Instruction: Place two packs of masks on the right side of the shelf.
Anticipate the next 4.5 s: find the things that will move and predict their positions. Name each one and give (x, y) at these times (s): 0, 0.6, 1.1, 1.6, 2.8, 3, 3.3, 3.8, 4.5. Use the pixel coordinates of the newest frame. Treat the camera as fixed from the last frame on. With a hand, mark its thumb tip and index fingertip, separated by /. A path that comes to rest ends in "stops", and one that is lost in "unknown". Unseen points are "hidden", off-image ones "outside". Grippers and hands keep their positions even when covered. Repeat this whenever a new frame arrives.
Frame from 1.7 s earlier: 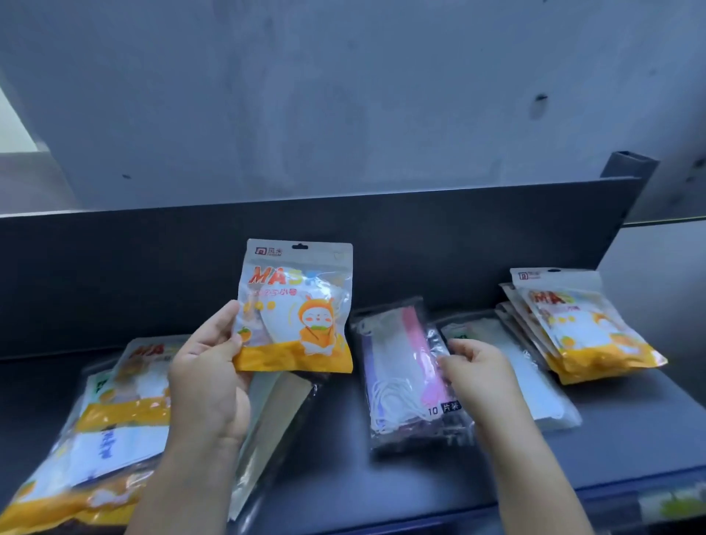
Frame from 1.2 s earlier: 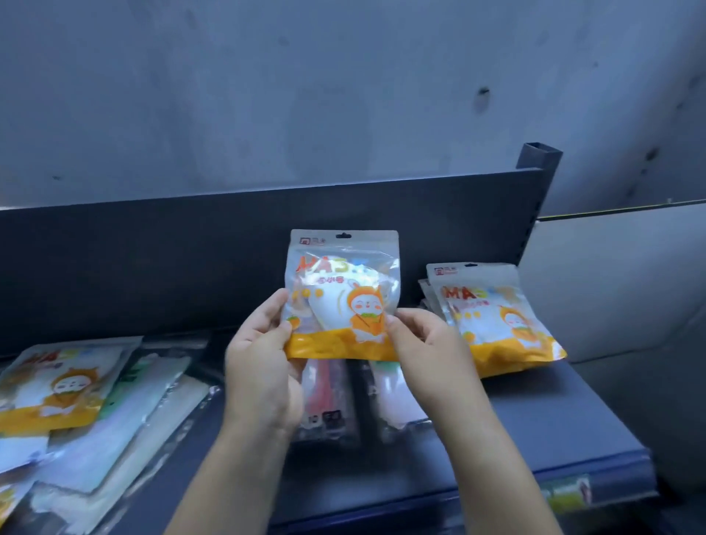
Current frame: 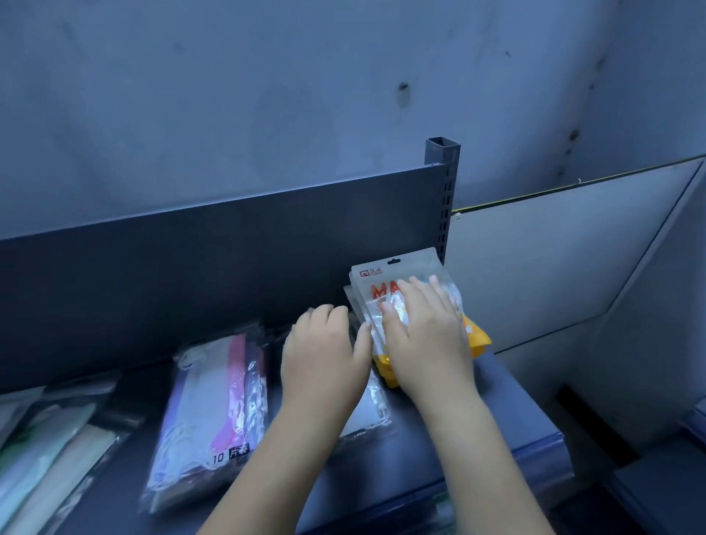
orange cartoon mask pack: (414, 309) (429, 296) (429, 296) (429, 296) (429, 296) (429, 296) (429, 296) (429, 296) hidden
orange cartoon mask pack: outside outside outside outside outside outside outside (178, 330) (350, 289)
white face mask pack with blue lettering: outside outside outside outside outside outside outside (66, 400) (276, 369)
left hand: (364, 326)/(346, 335) (177, 354)/(161, 326) outside outside outside outside outside (34, 408)/(31, 373) (248, 368)/(245, 335)
right hand: (390, 306)/(399, 293) (203, 340)/(238, 303) outside outside outside outside outside (222, 330)/(211, 324) (406, 286)/(385, 282)

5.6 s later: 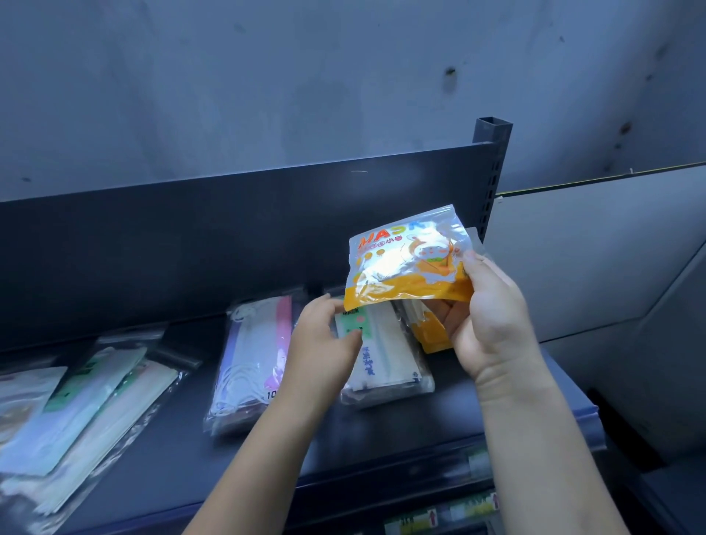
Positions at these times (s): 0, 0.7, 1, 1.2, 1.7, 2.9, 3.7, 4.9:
orange cartoon mask pack: (409, 260) (439, 249) (453, 267) (451, 273) (462, 265) stops
orange cartoon mask pack: (20, 403) (20, 403) (20, 403) (20, 403) (20, 403) (20, 403) outside outside
left hand: (355, 332)/(365, 313) (400, 265)/(405, 271) (435, 268)/(431, 286) (440, 280)/(418, 278) (412, 273)/(385, 251) outside outside outside
right hand: (462, 256)/(441, 254) (505, 247)/(489, 257) (516, 262)/(499, 274) (506, 260)/(493, 271) (424, 265)/(434, 244) outside/(16, 371) outside outside

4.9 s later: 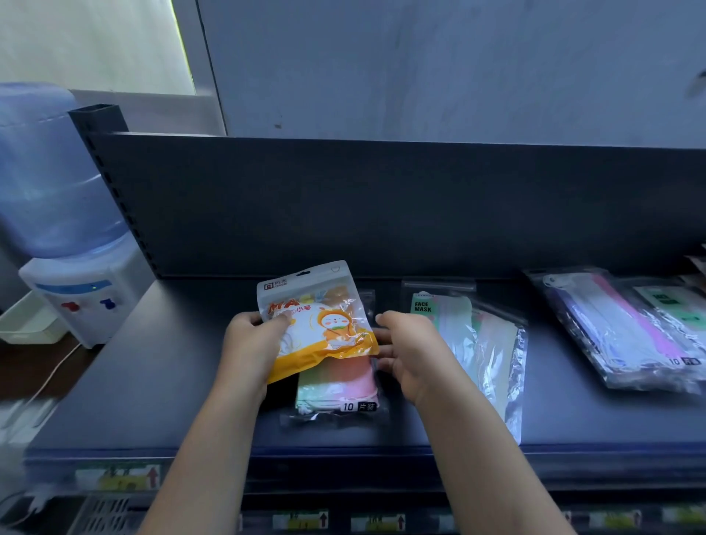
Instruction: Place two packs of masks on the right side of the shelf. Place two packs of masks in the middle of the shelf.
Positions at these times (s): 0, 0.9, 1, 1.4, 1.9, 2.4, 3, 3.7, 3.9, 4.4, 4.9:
orange cartoon mask pack: (316, 321) (348, 303) (367, 302) (469, 296) (515, 289) (583, 288) outside outside outside stops
green and pink gradient mask pack: (338, 375) (448, 316) (474, 315) (593, 309) (635, 320) (632, 326) stops
left hand: (291, 313)/(281, 316) (322, 294)/(311, 288) (343, 292)/(331, 285) (445, 291)/(441, 276) (509, 288)/(483, 260) (593, 288)/(568, 270) outside outside outside (669, 280)/(611, 248) (502, 287)/(454, 271)
right hand: (381, 328)/(373, 328) (478, 314)/(461, 297) (505, 313)/(489, 294) (620, 304)/(609, 287) (678, 307)/(662, 287) outside/(700, 275) outside outside outside outside/(686, 250) (569, 296)/(552, 298)

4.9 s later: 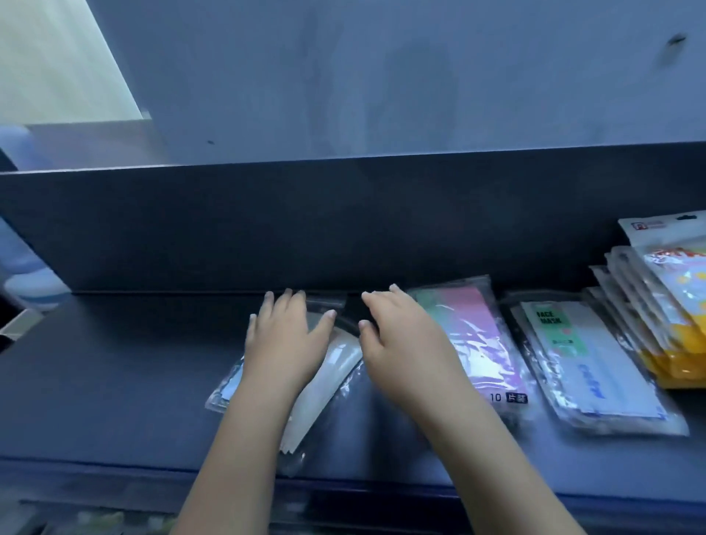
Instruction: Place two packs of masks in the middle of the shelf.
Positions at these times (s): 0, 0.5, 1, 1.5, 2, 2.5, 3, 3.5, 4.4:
pastel blue face mask pack with green label: (243, 375) (295, 364) (271, 379) (240, 344) (256, 333) (351, 314) (443, 325) (469, 339) (584, 375)
beige face mask pack with green label: (320, 386) (310, 401) (278, 411) (282, 362) (315, 332) (472, 317) (635, 349) (586, 371) hidden
left hand: (329, 309)/(299, 289) (289, 362)/(277, 331) (225, 353)/(224, 326) (195, 311)/(195, 305) (201, 304)/(205, 298) (302, 287)/(308, 277) (404, 302)/(412, 292) (439, 315)/(445, 302) (669, 483)/(614, 408)
right hand: (371, 321)/(370, 321) (307, 345)/(331, 321) (282, 358)/(281, 334) (308, 314)/(302, 306) (345, 303)/(337, 297) (521, 301)/(507, 296) outside/(689, 298) (675, 310)/(659, 286) (627, 375)/(633, 360)

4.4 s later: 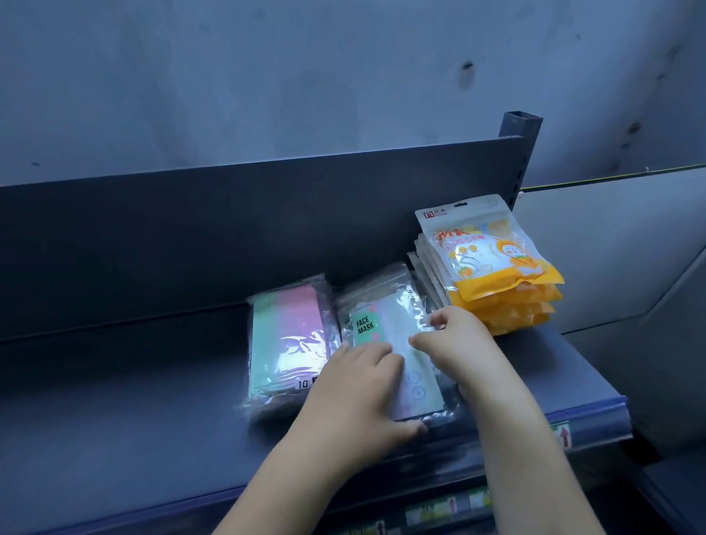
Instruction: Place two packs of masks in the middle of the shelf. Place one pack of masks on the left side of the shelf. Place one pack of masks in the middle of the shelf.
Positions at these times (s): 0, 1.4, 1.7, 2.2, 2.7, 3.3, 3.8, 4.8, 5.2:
green and pink gradient mask pack: (289, 342) (289, 342) (289, 342) (283, 335) (222, 349) (223, 358) (219, 356) (210, 356) (210, 356)
left hand: (427, 423)/(400, 370) (415, 393)/(395, 355) (351, 349)/(321, 316) (286, 336)/(257, 303) (218, 352)/(199, 316) (187, 343)/(181, 316) (182, 343)/(189, 315) (281, 319)/(268, 297) (383, 333)/(366, 300)
right hand: (414, 340)/(421, 327) (439, 347)/(468, 366) (364, 331)/(381, 303) (301, 331)/(312, 304) (242, 356)/(232, 337) (237, 333)/(273, 300) (226, 332)/(267, 299) (321, 309)/(337, 288) (403, 319)/(404, 317)

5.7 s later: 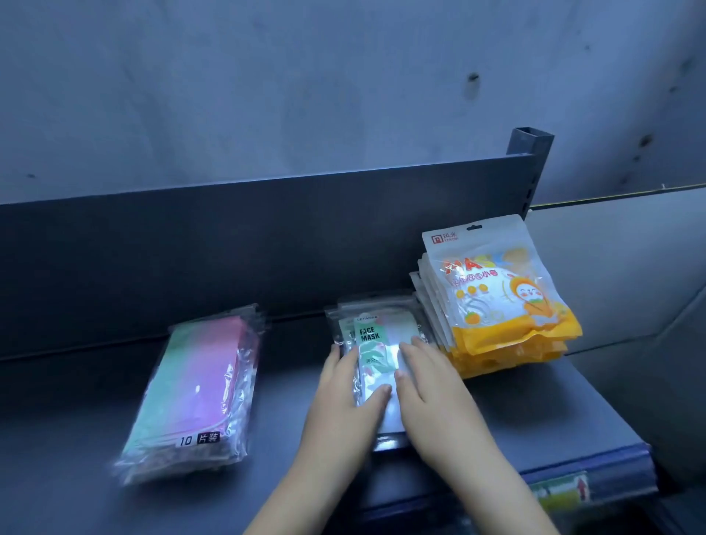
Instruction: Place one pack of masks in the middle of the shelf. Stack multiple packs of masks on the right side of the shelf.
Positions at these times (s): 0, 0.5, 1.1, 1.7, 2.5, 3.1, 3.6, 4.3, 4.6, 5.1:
pastel blue face mask pack with green label: (383, 370) (368, 369) (348, 372) (341, 374) (339, 369) (340, 364) (334, 364) stops
left hand: (386, 383)/(362, 337) (360, 384)/(334, 339) (321, 368)/(300, 330) (305, 365)/(283, 337) (299, 367)/(274, 340) (287, 365)/(279, 346) (314, 355)/(292, 324) (389, 292)/(363, 259) (458, 275)/(420, 245) (458, 281)/(415, 289)
right hand: (403, 366)/(402, 342) (379, 369)/(376, 347) (370, 364)/(364, 336) (373, 347)/(390, 318) (362, 344)/(386, 313) (381, 335)/(383, 323) (333, 347)/(345, 308) (416, 293)/(425, 257) (507, 268)/(507, 226) (526, 271)/(510, 270)

